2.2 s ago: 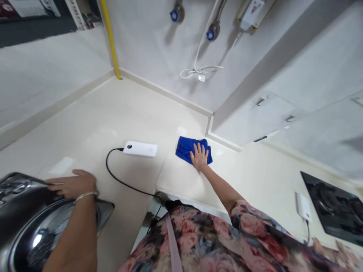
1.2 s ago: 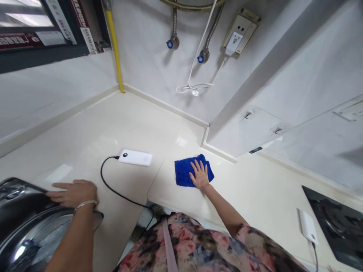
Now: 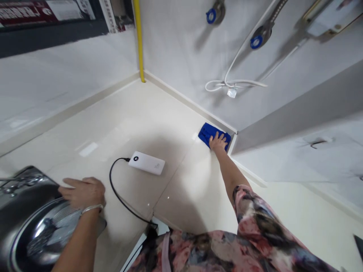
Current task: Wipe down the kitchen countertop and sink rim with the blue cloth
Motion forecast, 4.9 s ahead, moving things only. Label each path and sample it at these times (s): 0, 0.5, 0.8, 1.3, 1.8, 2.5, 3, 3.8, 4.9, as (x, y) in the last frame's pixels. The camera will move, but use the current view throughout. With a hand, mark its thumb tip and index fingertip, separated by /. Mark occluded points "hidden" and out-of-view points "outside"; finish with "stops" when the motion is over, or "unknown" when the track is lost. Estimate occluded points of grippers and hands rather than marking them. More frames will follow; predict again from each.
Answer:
blue cloth: (214, 138) (204, 158) (207, 148) (210, 131) (167, 120) (173, 140) (170, 131) (86, 155) (202, 135)
left hand: (88, 179)/(63, 180) (89, 178)/(64, 180) (88, 180)/(63, 181) (87, 181)/(63, 181) (87, 182)/(65, 183) (87, 182)/(64, 182) (86, 183)/(65, 184) (89, 184)/(73, 182) (88, 182)/(68, 179)
right hand: (211, 137)/(218, 132) (200, 157)/(208, 150) (204, 149)/(212, 143) (204, 127)/(212, 125) (161, 119)/(169, 113) (168, 142)/(168, 132) (164, 129)/(170, 122) (73, 168)/(68, 154) (197, 135)/(201, 128)

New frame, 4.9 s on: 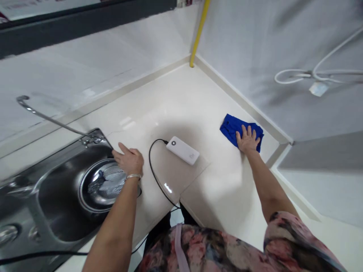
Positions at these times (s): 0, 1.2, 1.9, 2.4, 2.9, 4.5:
blue cloth: (242, 133) (257, 266) (277, 236) (277, 203) (243, 174) (255, 139)
left hand: (131, 151)/(118, 144) (135, 147)/(119, 142) (135, 146)/(120, 141) (133, 146)/(122, 142) (136, 146)/(122, 143) (139, 148)/(121, 144)
right hand: (237, 132)/(243, 126) (253, 268)/(262, 255) (275, 234)/(283, 225) (275, 197)/(287, 196) (239, 172)/(248, 163) (250, 138)/(258, 130)

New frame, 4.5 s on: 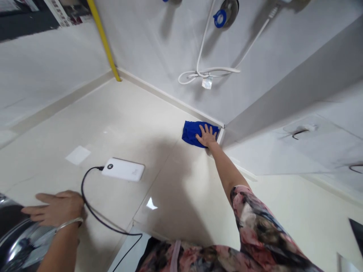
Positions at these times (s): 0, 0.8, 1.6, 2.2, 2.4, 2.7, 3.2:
blue cloth: (200, 134) (191, 150) (184, 187) (189, 150) (195, 141) (200, 133) (192, 140)
right hand: (195, 135)/(201, 125) (186, 154)/(192, 141) (180, 192)/(183, 174) (184, 154)/(188, 140) (190, 142)/(195, 132) (195, 134)/(201, 125) (188, 143)/(195, 133)

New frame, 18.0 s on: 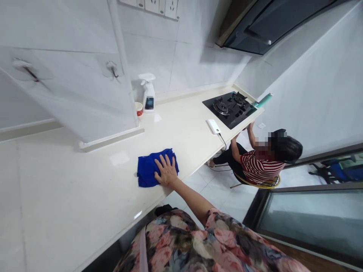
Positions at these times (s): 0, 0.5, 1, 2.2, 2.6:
blue cloth: (158, 168) (158, 176) (158, 176) (72, 185) (56, 171)
right hand: (154, 173)/(155, 159) (155, 182)/(157, 167) (156, 181)/(156, 168) (71, 193)/(61, 182) (53, 180)/(44, 168)

